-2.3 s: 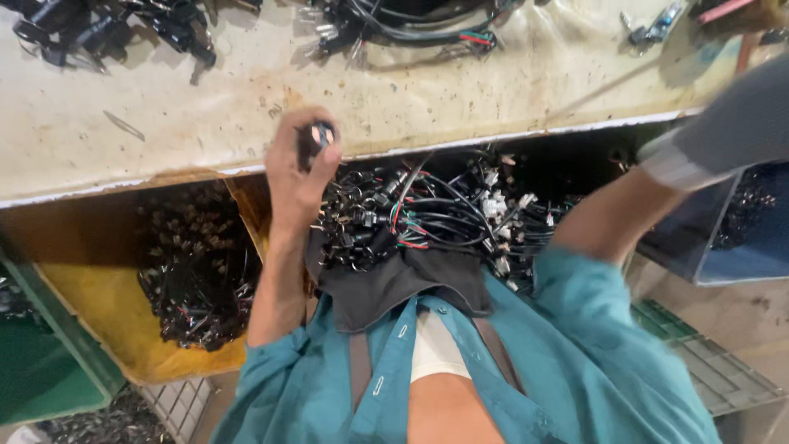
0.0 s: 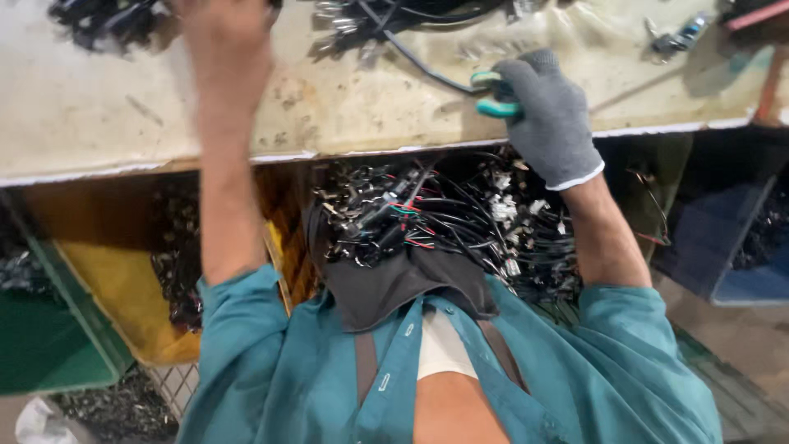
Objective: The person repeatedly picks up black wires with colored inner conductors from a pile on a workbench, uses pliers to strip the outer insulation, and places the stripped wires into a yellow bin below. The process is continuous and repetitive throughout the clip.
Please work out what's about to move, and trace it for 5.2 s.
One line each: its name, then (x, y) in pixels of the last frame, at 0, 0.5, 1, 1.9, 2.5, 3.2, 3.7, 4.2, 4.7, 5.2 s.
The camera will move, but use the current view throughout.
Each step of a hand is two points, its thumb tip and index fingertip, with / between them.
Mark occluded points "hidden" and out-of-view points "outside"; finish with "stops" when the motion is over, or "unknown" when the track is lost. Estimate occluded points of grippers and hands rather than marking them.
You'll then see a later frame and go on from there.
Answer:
teal-handled pliers: (496, 95) (503, 122) (497, 117) (565, 158) (518, 63) (571, 9) (498, 98) (479, 109) (421, 209) (533, 194)
black cable with colored wires: (413, 59) (419, 66) (423, 61) (423, 85) (431, 95) (425, 255) (425, 255) (425, 255) hidden hidden
black cable with colored wires: hidden hidden hidden hidden hidden hidden (422, 48) (419, 51) (367, 118) (399, 114)
black ignition switch: hidden (377, 161) (403, 153) (408, 191) (423, 233) hidden hidden hidden hidden hidden
black ignition switch: hidden hidden hidden hidden hidden hidden (241, 36) (396, 169) (387, 183) (399, 197)
left hand: (263, 7)/outside (391, 166)/(394, 153) (421, 161)/(425, 133) (432, 203)/(431, 168) (443, 252)/(466, 178) (340, 159)/(358, 139) (259, 48)/(236, 14) (405, 175)/(410, 152) (403, 183)/(417, 174) (413, 199)/(415, 175)
right hand: (506, 94)/(504, 70) (487, 110)/(504, 98) (496, 117)/(510, 107) (467, 143)/(465, 153) (453, 76)/(455, 72) (603, 2)/outside (496, 97)/(509, 72) (493, 97)/(502, 81) (419, 204)/(405, 165) (444, 174)/(451, 150)

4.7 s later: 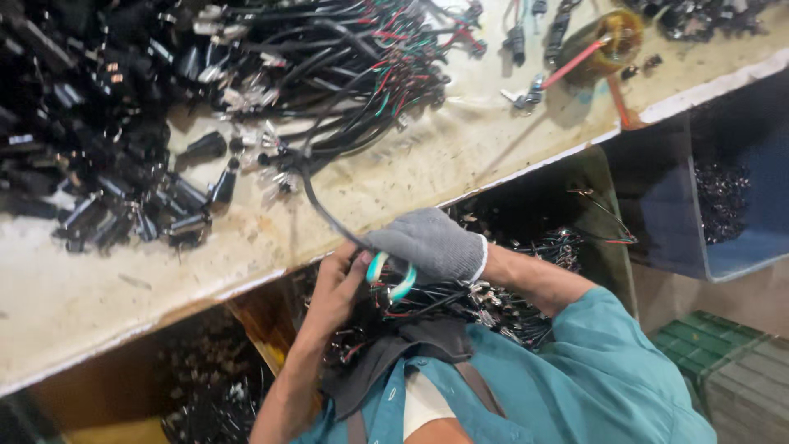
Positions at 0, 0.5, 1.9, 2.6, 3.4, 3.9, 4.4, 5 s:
teal-handled pliers: (391, 274) (477, 230) (421, 178) (391, 158) (395, 230) (435, 165) (423, 181) (412, 198)
black cable with colored wires: (323, 212) (346, 200) hidden hidden hidden hidden hidden hidden
black cable with colored wires: hidden hidden hidden (330, 156) (314, 189) (301, 190) (405, 273) hidden
black ignition switch: hidden hidden (235, 239) (310, 256) (347, 252) (348, 265) hidden hidden
black ignition switch: hidden hidden hidden (232, 201) (232, 201) (232, 201) (232, 201) (222, 225)
left hand: (371, 257)/(382, 245) (382, 267)/(379, 246) (243, 239)/(226, 221) (329, 251)/(329, 249) (363, 246)/(362, 227) (371, 266)/(350, 220) (328, 258)/(310, 232) (253, 228)/(238, 198)
right hand: (389, 270)/(363, 239) (397, 237)/(396, 216) (413, 187)/(403, 169) (398, 167)/(392, 151) (371, 243)/(372, 234) (362, 210)/(362, 196) unknown

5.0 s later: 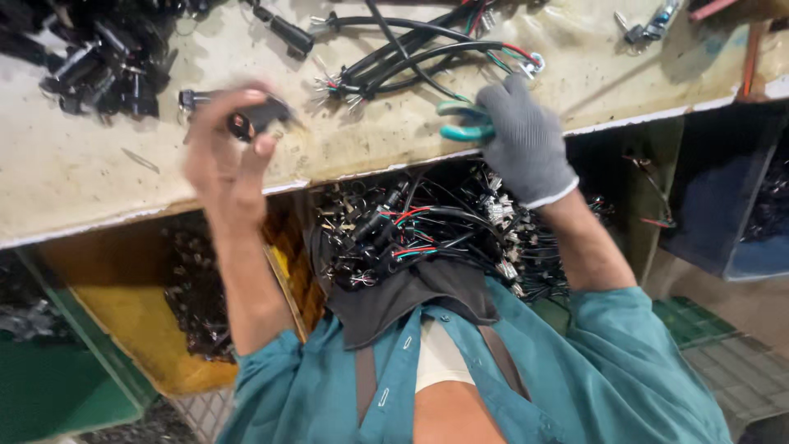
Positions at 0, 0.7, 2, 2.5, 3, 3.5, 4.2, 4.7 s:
teal-handled pliers: (469, 122) (425, 231) (447, 116) (488, 77) (540, 145) (476, 116) (498, 237) (461, 180)
black cable with colored wires: (404, 55) (402, 86) hidden hidden hidden hidden hidden hidden
black cable with colored wires: hidden hidden (373, 88) (379, 97) (379, 97) (388, 90) (412, 84) (358, 105)
black cable with colored wires: hidden hidden hidden (387, 46) (319, 118) (470, 225) hidden hidden
black ignition switch: (253, 118) (391, 181) hidden hidden hidden hidden hidden hidden
black ignition switch: (291, 35) (291, 35) (286, 50) (332, 144) (385, 179) (381, 207) hidden hidden
black ignition switch: (203, 100) (203, 100) (203, 100) (203, 100) (203, 100) (203, 100) (388, 186) (390, 195)
left hand: (288, 129)/(273, 87) (408, 185)/(413, 164) (267, 46)/(285, 16) (354, 161)/(361, 127) (413, 194)/(409, 160) (375, 229)/(399, 186) (403, 196)/(410, 158) (410, 196)/(401, 169)
right hand: (476, 128)/(481, 106) (430, 190)/(424, 183) (469, 108)/(468, 103) (449, 85)/(458, 82) (448, 144)/(457, 127) (475, 111)/(481, 96) (445, 195)/(437, 183) (417, 179)/(418, 165)

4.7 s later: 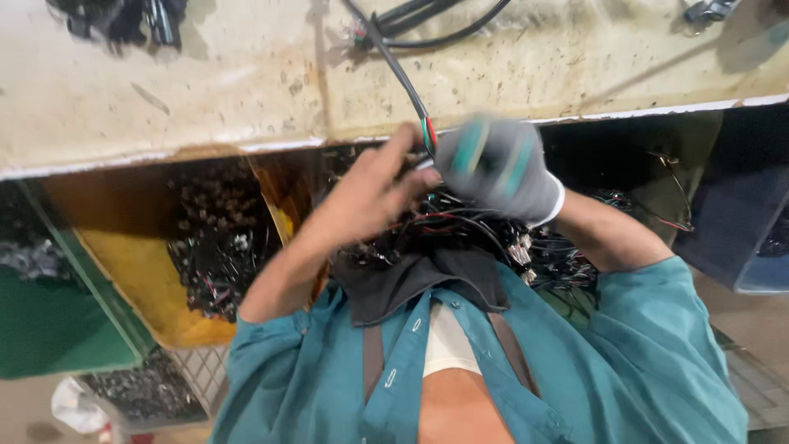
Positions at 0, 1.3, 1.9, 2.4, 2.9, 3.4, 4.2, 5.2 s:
teal-handled pliers: (491, 157) (502, 104) (441, 205) (449, 208) (615, 58) (402, 53) (572, 39) (509, 68)
black cable with colored wires: hidden (400, 99) (374, 71) (371, 54) (401, 92) hidden hidden hidden
black ignition switch: hidden outside (407, 146) (406, 153) (423, 181) hidden hidden hidden
black ignition switch: hidden hidden hidden hidden hidden hidden (239, 48) (389, 87)
black ignition switch: hidden hidden hidden hidden hidden hidden (187, 9) (220, 40)
left hand: (433, 168)/(427, 138) outside (422, 145)/(426, 125) (428, 151)/(431, 132) (448, 187)/(450, 126) (154, 18)/outside (265, 54)/(235, 35) (427, 88)/(405, 7)
right hand: (444, 150)/(447, 136) (510, 102)/(502, 84) (458, 168)/(458, 157) (434, 176)/(437, 168) (443, 135)/(449, 116) (418, 45)/(428, 33) outside (497, 55)/(512, 22)

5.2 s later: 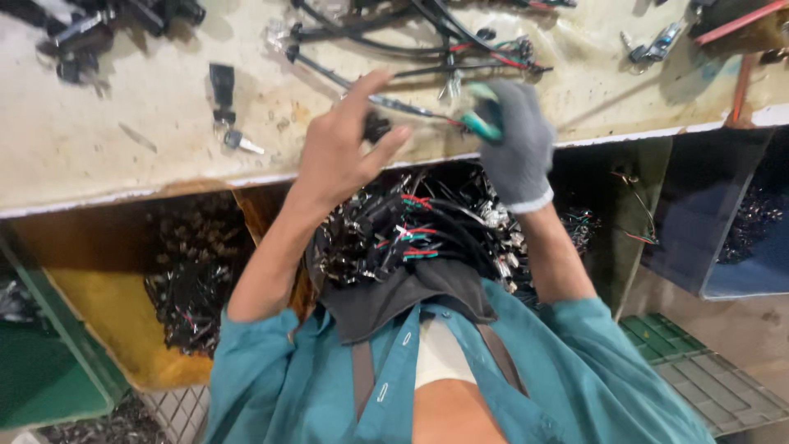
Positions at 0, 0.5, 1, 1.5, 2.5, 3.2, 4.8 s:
teal-handled pliers: (482, 112) (439, 135) (413, 223) (593, 177) (483, 116) (428, 211) (512, 106)
black cable with colored wires: (376, 99) (369, 93) (362, 78) (360, 94) hidden hidden hidden
black cable with colored wires: hidden hidden hidden hidden (446, 37) (407, 67) hidden
black ignition switch: (376, 128) (381, 169) (388, 166) (399, 189) hidden hidden hidden
black ignition switch: (222, 86) (222, 86) (222, 86) (222, 86) (229, 84) (393, 167) hidden
left hand: (410, 129)/(391, 61) (399, 174)/(401, 144) (407, 170)/(419, 152) (406, 186)/(407, 162) (241, 90)/(222, 66) (415, 169)/(418, 149) unknown
right hand: (471, 101)/(483, 75) (466, 137)/(464, 116) (425, 192)/(408, 179) (463, 173)/(470, 143) (475, 113)/(489, 102) (425, 172)/(418, 161) (500, 81)/(504, 68)

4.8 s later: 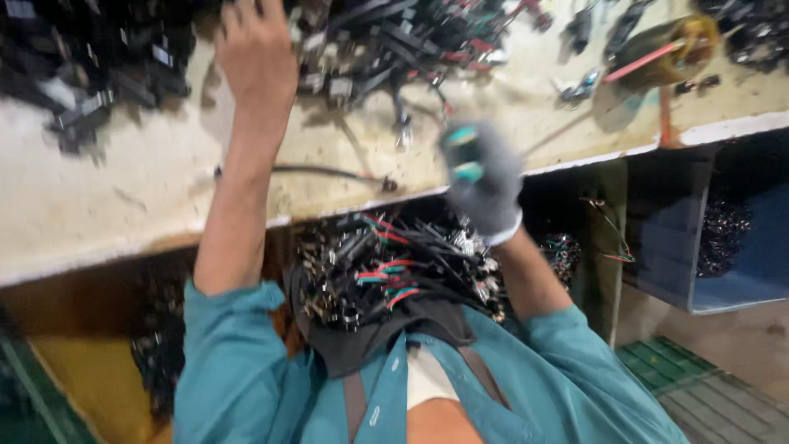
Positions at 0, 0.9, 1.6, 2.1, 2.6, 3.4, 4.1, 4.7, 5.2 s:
teal-handled pliers: (465, 153) (431, 175) (522, 177) (393, 119) (398, 181) (395, 249) (519, 188) (462, 118) (466, 105)
black cable with colored wires: (308, 169) (308, 169) (308, 169) (308, 169) (298, 162) (310, 130) (295, 152) hidden hidden
black cable with colored wires: hidden (380, 130) (337, 132) (418, 244) hidden hidden hidden hidden hidden
black ignition switch: hidden (379, 208) (374, 228) (353, 222) hidden hidden hidden hidden hidden
black ignition switch: hidden hidden hidden hidden hidden (359, 211) (352, 216) (355, 259) hidden
right hand: (452, 133)/(454, 123) (443, 167)/(440, 144) (426, 184)/(425, 190) (389, 125)/(380, 107) (414, 183)/(390, 164) (390, 213)/(391, 198) (423, 208)/(434, 204) (457, 111)/(465, 96) (447, 112)/(455, 114)

